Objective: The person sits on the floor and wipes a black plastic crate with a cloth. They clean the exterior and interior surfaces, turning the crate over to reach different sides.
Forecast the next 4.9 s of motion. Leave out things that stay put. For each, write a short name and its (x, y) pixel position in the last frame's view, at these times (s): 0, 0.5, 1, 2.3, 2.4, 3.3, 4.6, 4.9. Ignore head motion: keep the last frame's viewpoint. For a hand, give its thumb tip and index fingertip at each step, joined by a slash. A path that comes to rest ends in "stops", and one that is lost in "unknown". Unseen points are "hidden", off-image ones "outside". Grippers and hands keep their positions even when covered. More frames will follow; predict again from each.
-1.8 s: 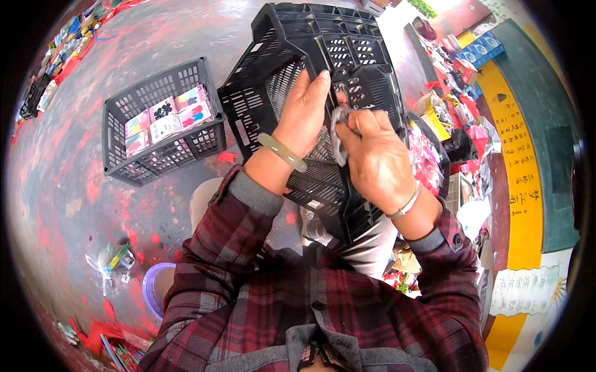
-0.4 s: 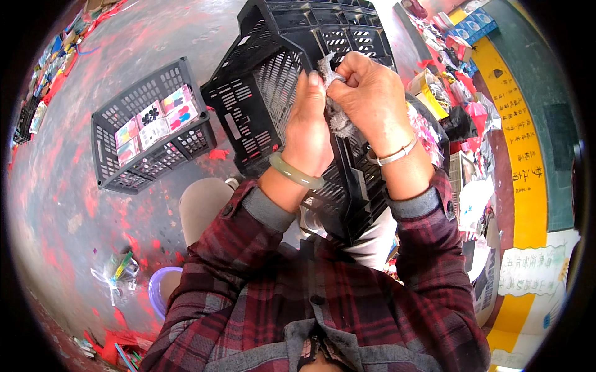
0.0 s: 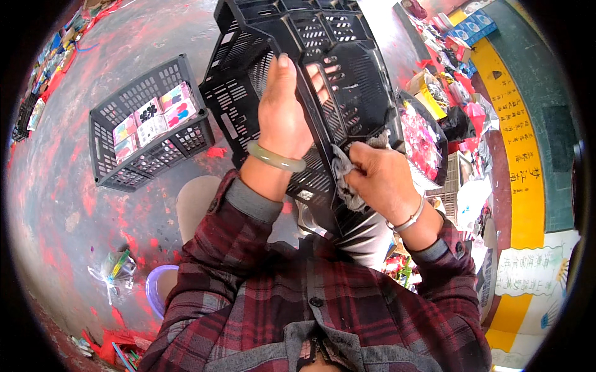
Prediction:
black plastic crate: (307, 98) (304, 100) (301, 99) (299, 101) (299, 100) (302, 104) (326, 91) (326, 90)
grey cloth: (348, 177) (339, 99) (341, 110) (347, 94) (342, 79) (383, 54) (377, 94) (371, 72)
left hand: (281, 60)/(306, 53) (300, 68)/(321, 65) (317, 74)/(320, 59) (331, 102)/(320, 57) (334, 103)/(324, 59) (330, 94)/(313, 58) (341, 144)/(319, 84) (341, 145)/(320, 83)
right hand: (351, 168)/(358, 163) (336, 81)/(345, 83) (346, 113)/(354, 108) (325, 66)/(339, 56) (322, 53)/(336, 43) (392, 14)/(387, 16) (380, 114)/(387, 91) (379, 86)/(384, 68)

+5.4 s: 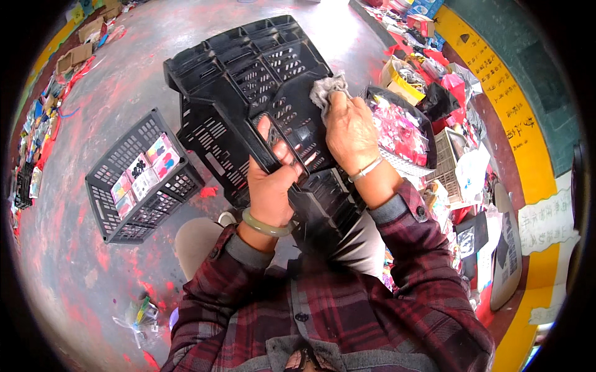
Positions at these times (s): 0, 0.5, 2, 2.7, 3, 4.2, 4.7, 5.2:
black plastic crate: (268, 124) (264, 124) (263, 126) (247, 131) (252, 130) (244, 130) (247, 126) (240, 114)
grey cloth: (326, 93) (320, 88) (351, 135) (292, 143) (307, 141) (327, 157) (280, 154) (290, 180)
left hand: (295, 169)/(267, 121) (294, 167)/(264, 119) (276, 154)/(253, 105) (264, 136)/(243, 97) (267, 141)/(246, 99) (229, 135)/(263, 109) (244, 134)/(263, 115) (224, 137)/(255, 111)
right hand: (331, 111)/(335, 104) (329, 104)/(328, 88) (354, 117)/(355, 108) (308, 149)/(299, 136) (319, 149)/(317, 135) (321, 145)/(320, 131) (286, 159)/(287, 143) (303, 185)/(292, 167)

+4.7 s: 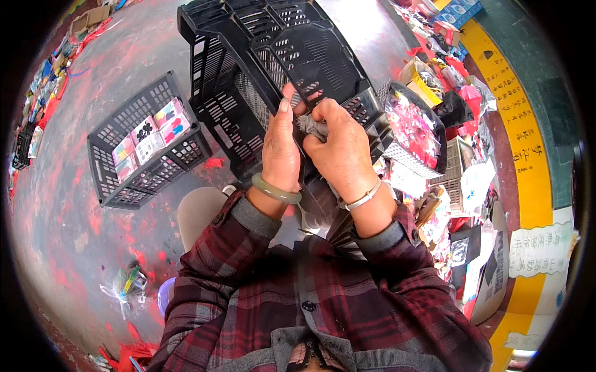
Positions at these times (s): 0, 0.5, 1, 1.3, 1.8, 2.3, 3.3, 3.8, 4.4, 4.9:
black plastic crate: (281, 93) (277, 80) (273, 80) (273, 81) (272, 89) (273, 92) (269, 88) (274, 91) stops
grey cloth: (312, 128) (320, 156) (303, 176) (298, 153) (371, 155) (313, 137) (339, 126) (344, 132) (336, 136) (377, 126)
left hand: (280, 100)/(298, 86) (258, 100)/(291, 81) (249, 96)/(281, 76) (249, 89)/(276, 70) (295, 96)/(288, 72) (294, 96)/(292, 74) (297, 101)/(286, 73) (304, 108)/(291, 78) (293, 108)/(283, 80) (298, 108)/(284, 77)
right hand: (317, 134)/(321, 118) (331, 164)/(325, 143) (295, 127)/(281, 107) (312, 146)/(296, 130) (379, 127)/(380, 108) (326, 159)/(324, 148) (350, 120)/(346, 99) (354, 118)/(349, 103) (352, 123)/(344, 104) (382, 93)/(375, 86)

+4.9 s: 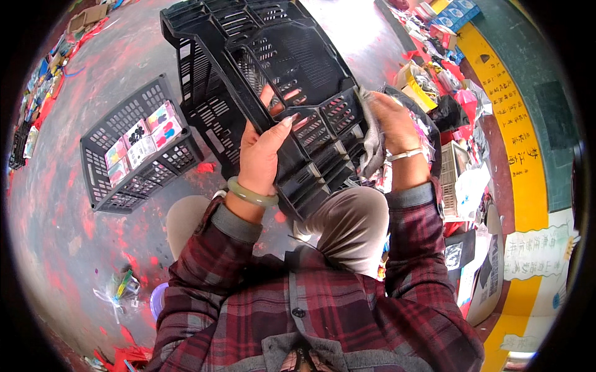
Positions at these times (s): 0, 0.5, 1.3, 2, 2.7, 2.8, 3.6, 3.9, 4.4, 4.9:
grey cloth: (371, 135) (371, 135) (372, 138) (359, 111) (343, 120) (351, 119) (324, 104) (326, 141) (336, 175) (315, 182)
left hand: (288, 119)/(275, 85) (295, 126)/(279, 86) (299, 133)/(284, 91) (291, 124)/(279, 83) (292, 124)/(277, 84) (293, 125)/(279, 85) (293, 122)/(279, 83) (297, 126)/(282, 87) (289, 116)/(278, 81) (287, 115)/(276, 78)
right hand: (377, 101)/(370, 94) (364, 100)/(368, 95) (368, 111)/(360, 98) (361, 104)/(366, 93) (343, 119)/(331, 108) (354, 113)/(343, 101) (324, 131)/(320, 113) (333, 145)/(337, 141) (344, 171)/(337, 153) (317, 174)/(316, 164)

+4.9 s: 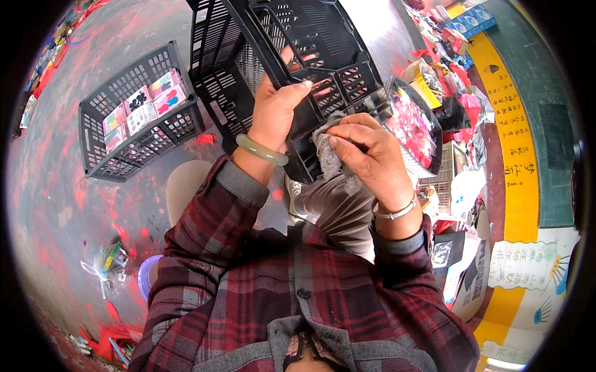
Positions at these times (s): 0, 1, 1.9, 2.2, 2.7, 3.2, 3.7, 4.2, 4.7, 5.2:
black plastic crate: (284, 74) (281, 79) (280, 78) (282, 83) (291, 87) (282, 81) (286, 80) (286, 80) stops
grey cloth: (331, 151) (337, 139) (348, 145) (341, 154) (350, 157) (371, 162) (362, 137) (363, 160) (359, 149) (361, 150)
left hand: (309, 83)/(300, 47) (326, 104)/(324, 74) (317, 112)/(319, 76) (317, 113)/(320, 80) (324, 125)/(328, 90) (315, 119)/(317, 79) (313, 118)/(319, 81) (319, 129)/(323, 87) (318, 125)/(323, 82) (321, 127)/(326, 87)
right hand: (334, 143)/(332, 133) (334, 134)/(346, 133) (354, 156)/(353, 134) (339, 161)/(354, 145) (344, 157)/(358, 150) (403, 153)/(401, 133) (366, 158)/(358, 137) (391, 141)/(382, 122) (365, 120)/(366, 113) (362, 121)/(374, 115)

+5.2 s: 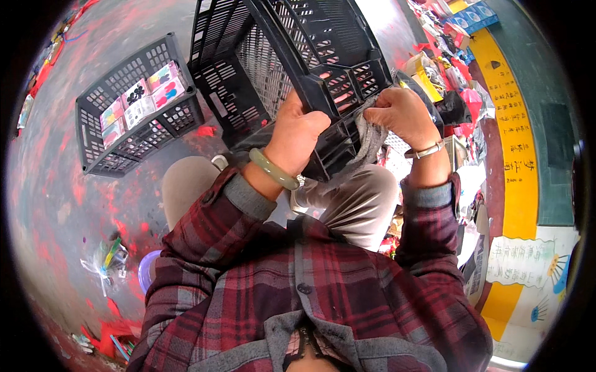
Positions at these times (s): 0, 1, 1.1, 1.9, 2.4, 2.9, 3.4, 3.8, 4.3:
black plastic crate: (289, 74) (289, 71) (289, 71) (294, 68) (293, 66) (300, 67) (295, 67) stops
grey cloth: (367, 144) (391, 132) (392, 130) (371, 142) (380, 111) (377, 119) (376, 111) (396, 141) (395, 110)
left hand: (328, 120)/(333, 79) (321, 112)/(327, 71) (321, 112)/(327, 71) (321, 112)/(327, 72) (317, 111)/(323, 72) (322, 114)/(328, 74) stops
right hand: (368, 114)/(380, 109) (408, 120)/(404, 105) (408, 120)/(404, 105) (389, 128)/(376, 117) (392, 106)/(379, 91) (393, 117)/(382, 101) (389, 109)/(381, 102) (426, 119)/(416, 103) (399, 95)/(387, 82)

